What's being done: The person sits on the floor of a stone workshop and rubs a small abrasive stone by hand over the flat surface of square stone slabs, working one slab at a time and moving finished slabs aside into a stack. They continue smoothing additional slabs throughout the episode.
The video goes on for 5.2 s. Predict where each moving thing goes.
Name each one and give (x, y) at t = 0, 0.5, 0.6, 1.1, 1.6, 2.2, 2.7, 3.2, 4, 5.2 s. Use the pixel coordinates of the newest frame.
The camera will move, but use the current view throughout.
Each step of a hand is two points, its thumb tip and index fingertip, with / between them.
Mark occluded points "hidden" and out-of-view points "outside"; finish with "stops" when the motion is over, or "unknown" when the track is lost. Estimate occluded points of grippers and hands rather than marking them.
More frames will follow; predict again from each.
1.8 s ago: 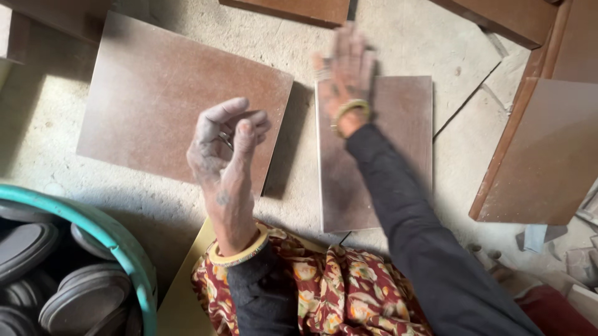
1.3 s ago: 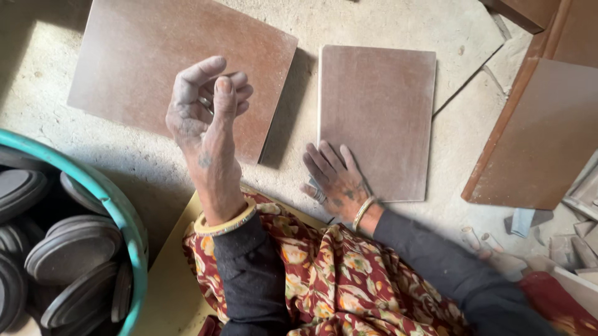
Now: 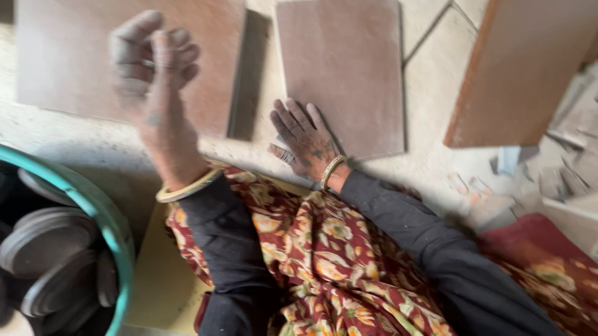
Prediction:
left hand: (161, 36)/(154, 19) (12, 99)/(20, 80) (27, 86)/(27, 70) (47, 83)/(51, 74) (64, 64)/(75, 67) (66, 67)/(78, 65) (71, 66)/(82, 66) (84, 58)/(95, 61) (109, 48)/(119, 56) (130, 26)/(136, 25)
right hand: (272, 153)/(273, 112) (324, 137)/(335, 115) (287, 152)/(293, 125) (291, 162)/(286, 121) (284, 135)/(284, 100) (276, 133)/(264, 98) outside (326, 13)/outside (360, 101)/(381, 67) (272, 15)/outside

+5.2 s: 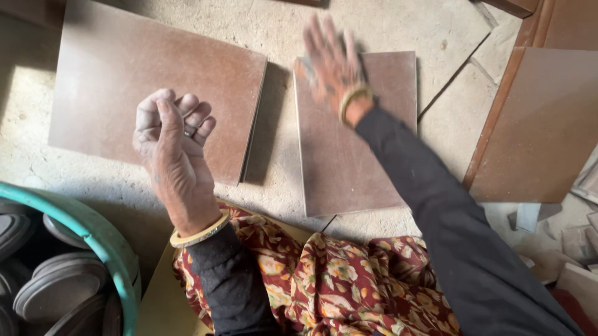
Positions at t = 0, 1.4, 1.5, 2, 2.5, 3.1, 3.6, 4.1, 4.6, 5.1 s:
small pale blue-grey abrasive piece: hidden (368, 70) (378, 54) (385, 81) (393, 110) hidden hidden hidden hidden (371, 182)
left hand: (164, 98)/(169, 95) (206, 98)/(210, 95) (203, 99)/(207, 96) (198, 99)/(202, 98) (301, 173)/(287, 173) (293, 110)/(284, 125) (217, 86)/(217, 81) (182, 94)/(184, 86) (187, 86)/(189, 78) (296, 142)/(288, 141)
right hand: (297, 68)/(303, 24) (360, 68)/(386, 43) (364, 52)/(385, 22) (373, 64)/(388, 31) (372, 122)/(390, 84) (311, 160)/(310, 126) (328, 133)/(326, 98) (301, 59)/(322, 25) (301, 140)/(297, 106) (361, 180)/(374, 144)

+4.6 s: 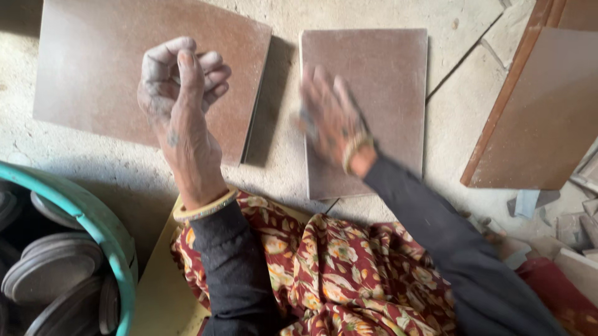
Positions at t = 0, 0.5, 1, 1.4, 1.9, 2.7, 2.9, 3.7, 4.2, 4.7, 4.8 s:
dusty brown rectangular slab: (364, 112) (364, 112) (364, 112) (365, 112) (369, 100) (140, 71) (146, 72) (156, 67) stops
small pale blue-grey abrasive piece: hidden (374, 166) (432, 129) (430, 145) stops
left hand: (189, 54)/(190, 47) (298, 124)/(290, 123) (300, 136)/(298, 127) (303, 126)/(303, 129) (340, 124)/(340, 120) (190, 97)/(183, 113) (199, 98)/(187, 120) (148, 122)/(121, 128) (111, 134)/(94, 125) (294, 79)/(222, 46) (304, 83)/(236, 40)
right hand: (302, 122)/(299, 87) (362, 166)/(378, 128) (428, 121)/(436, 105) (414, 119)/(413, 121) (423, 104)/(419, 132) (237, 20)/outside (236, 38)/outside (254, 98)/(242, 68) (283, 54)/(296, 18) (394, 120)/(410, 83) (394, 121)/(410, 81)

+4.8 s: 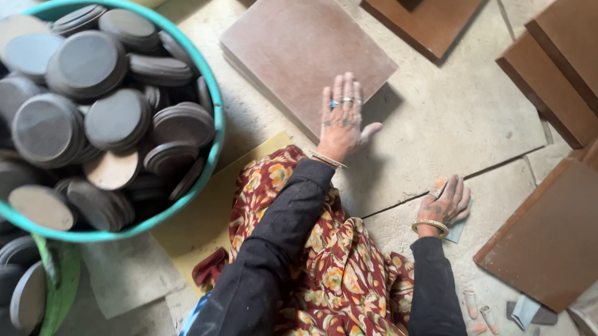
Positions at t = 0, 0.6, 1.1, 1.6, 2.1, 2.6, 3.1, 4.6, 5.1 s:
glossy brown rectangular slab: (549, 233) (549, 233) (549, 233) (549, 233) (549, 233) (540, 241) (437, 165) (455, 173) (455, 173)
small pale blue-grey abrasive piece: (457, 224) (457, 224) (457, 224) (464, 215) (450, 209) (438, 204) hidden (436, 200) (453, 156)
left hand: (387, 124)/(358, 76) (309, 27)/outside (334, 82)/(319, 47) (388, 203)/(396, 186) (532, 208)/(515, 184) (552, 232)/(518, 208) (430, 155)/(428, 145) (407, 158)/(401, 142) (391, 157)/(398, 138)
right hand: (433, 193)/(459, 167) (433, 185)/(457, 167) (430, 185)/(458, 165) (441, 208)/(470, 190) (432, 211)/(456, 200) (411, 205)/(423, 200) (447, 201)/(475, 197) (396, 201)/(419, 188) (400, 175)/(429, 161)

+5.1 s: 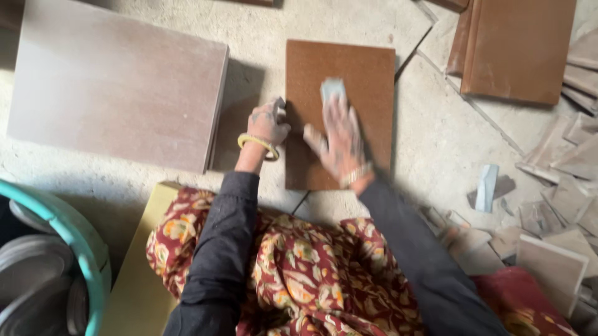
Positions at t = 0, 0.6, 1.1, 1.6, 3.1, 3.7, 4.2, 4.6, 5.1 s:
small pale blue-grey abrasive piece: (334, 97) (329, 136) (310, 136) (315, 137) (363, 45) (399, 57) hidden hidden hidden
left hand: (292, 122)/(287, 98) (278, 87)/(279, 75) (199, 52)/(197, 46) (206, 54)/(207, 51) (230, 59)/(232, 62) (248, 63)/(251, 68) (250, 63)/(252, 66) (252, 67)/(252, 69) (201, 48)/(206, 53)
right hand: (307, 137)/(327, 105) (306, 177)/(323, 138) (298, 180)/(303, 140) (303, 179)/(308, 146) (340, 60)/(367, 36) (381, 64)/(402, 50) (357, 148)/(371, 112) (351, 145)/(351, 115) (325, 175)/(324, 139)

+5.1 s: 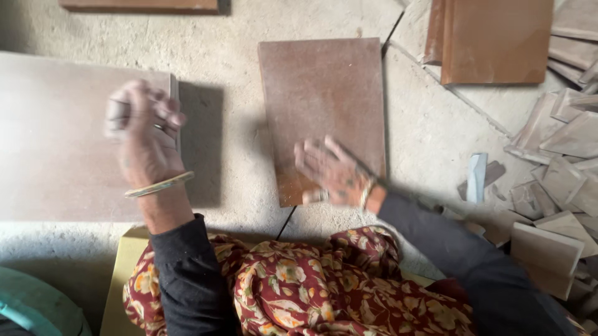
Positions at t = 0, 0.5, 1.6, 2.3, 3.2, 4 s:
left hand: (137, 83)/(145, 88) (129, 92)/(134, 92) (153, 94)/(158, 97) (156, 86)/(162, 84) (159, 82)/(166, 83) (169, 86)/(176, 85)
right hand: (308, 187)/(301, 148) (305, 170)/(302, 129) (276, 73)/(293, 35) (284, 46)/(308, 2) (259, 222)/(251, 176) (348, 146)/(374, 119)

